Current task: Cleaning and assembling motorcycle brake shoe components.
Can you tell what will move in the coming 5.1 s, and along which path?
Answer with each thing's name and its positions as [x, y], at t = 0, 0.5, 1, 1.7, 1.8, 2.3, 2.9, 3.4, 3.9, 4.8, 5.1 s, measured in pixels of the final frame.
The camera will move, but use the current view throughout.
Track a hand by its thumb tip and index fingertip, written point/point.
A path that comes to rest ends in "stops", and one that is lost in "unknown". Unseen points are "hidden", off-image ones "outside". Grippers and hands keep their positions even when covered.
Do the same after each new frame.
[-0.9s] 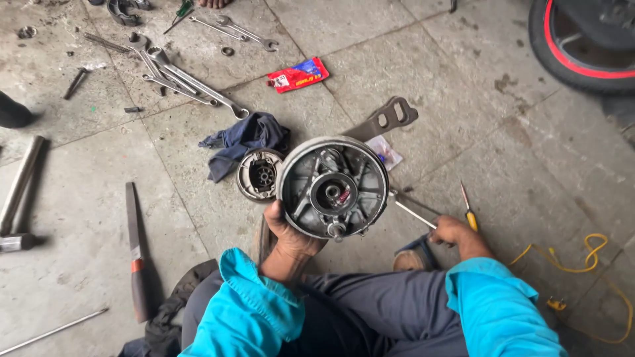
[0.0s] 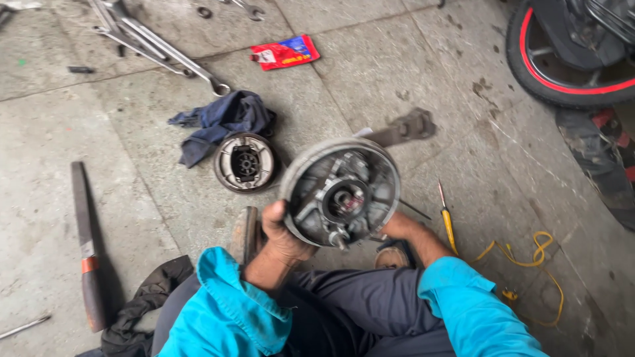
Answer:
round metal brake backing plate with lever arm: [341, 194] [307, 179] [301, 172] [352, 213] [351, 212] [352, 209] [347, 205] [347, 209] [348, 211] [316, 180] [311, 175]
long screwdriver with purple handle: [409, 206] [367, 188] [428, 159] [527, 171] [524, 172] [510, 180] [497, 233] [506, 220] [509, 201] [502, 168] [425, 177]
steel double-ended wrench: [369, 228] [349, 238] stops
left hand: [278, 202]/[320, 178] [253, 190]/[281, 162] [255, 181]/[280, 152] [308, 196]/[339, 193] [307, 194]/[339, 193] [309, 195]/[340, 192] [300, 194]/[332, 184] [302, 199]/[337, 192] [300, 202]/[334, 195] [272, 183]/[297, 162] [265, 181]/[287, 159]
right hand: [374, 230]/[366, 217] [397, 208]/[393, 201] [406, 183]/[404, 180] [467, 199]/[470, 179] [459, 202]/[463, 184] [444, 205]/[453, 194] [435, 241]/[453, 235] [440, 240]/[454, 235] [435, 228]/[451, 223] [482, 171]/[479, 181] [411, 187]/[407, 191]

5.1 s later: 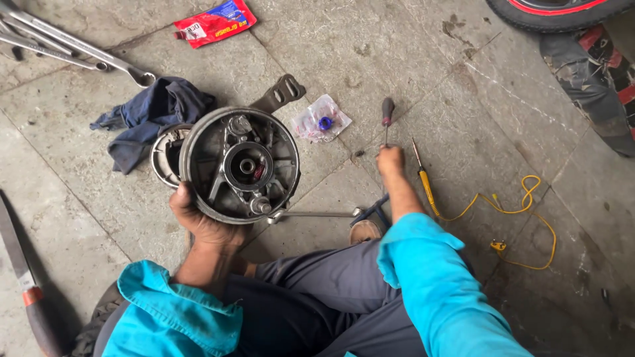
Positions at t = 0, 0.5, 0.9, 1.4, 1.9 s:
round metal brake backing plate with lever arm: [241, 166] [248, 156] [295, 146] [304, 146] [308, 162]
long screwdriver with purple handle: [386, 137] [360, 147] stops
left hand: [180, 186]/[210, 151] [192, 180]/[221, 144] [250, 175]/[256, 161] [278, 136]/[292, 129] [246, 144]/[268, 143]
right hand: [381, 145]/[377, 150] [361, 158]/[366, 161] [338, 134]/[330, 140] [325, 134]/[297, 132] [342, 140]/[326, 136]

